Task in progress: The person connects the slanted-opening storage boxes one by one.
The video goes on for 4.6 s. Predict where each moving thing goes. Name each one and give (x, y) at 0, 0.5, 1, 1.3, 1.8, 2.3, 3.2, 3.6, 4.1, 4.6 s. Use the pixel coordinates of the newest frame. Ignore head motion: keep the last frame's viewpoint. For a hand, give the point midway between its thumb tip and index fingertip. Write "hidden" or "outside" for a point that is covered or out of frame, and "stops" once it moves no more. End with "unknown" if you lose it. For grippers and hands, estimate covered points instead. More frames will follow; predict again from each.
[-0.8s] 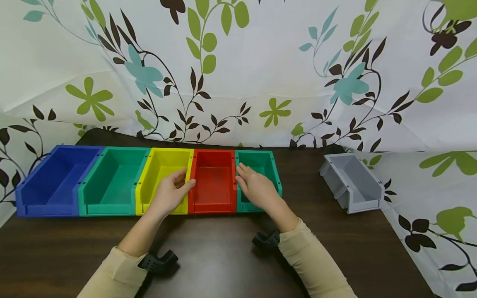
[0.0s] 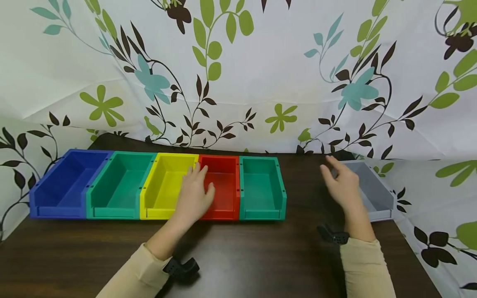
gray storage box: (368, 190) (359, 190) (334, 188) (317, 187) (308, 181) (306, 179) (304, 180) stops
left hand: (206, 176) (239, 180) (237, 179) stops
right hand: (327, 161) (378, 179) (357, 181) (336, 181) (328, 175) (326, 172) (324, 168) (320, 162) (281, 169) (283, 169)

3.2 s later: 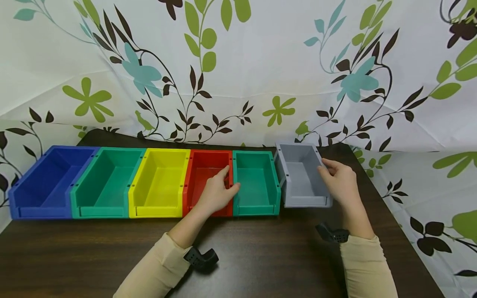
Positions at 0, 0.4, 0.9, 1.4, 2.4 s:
right hand: (323, 163) (320, 157) (280, 165) (282, 164) (277, 173)

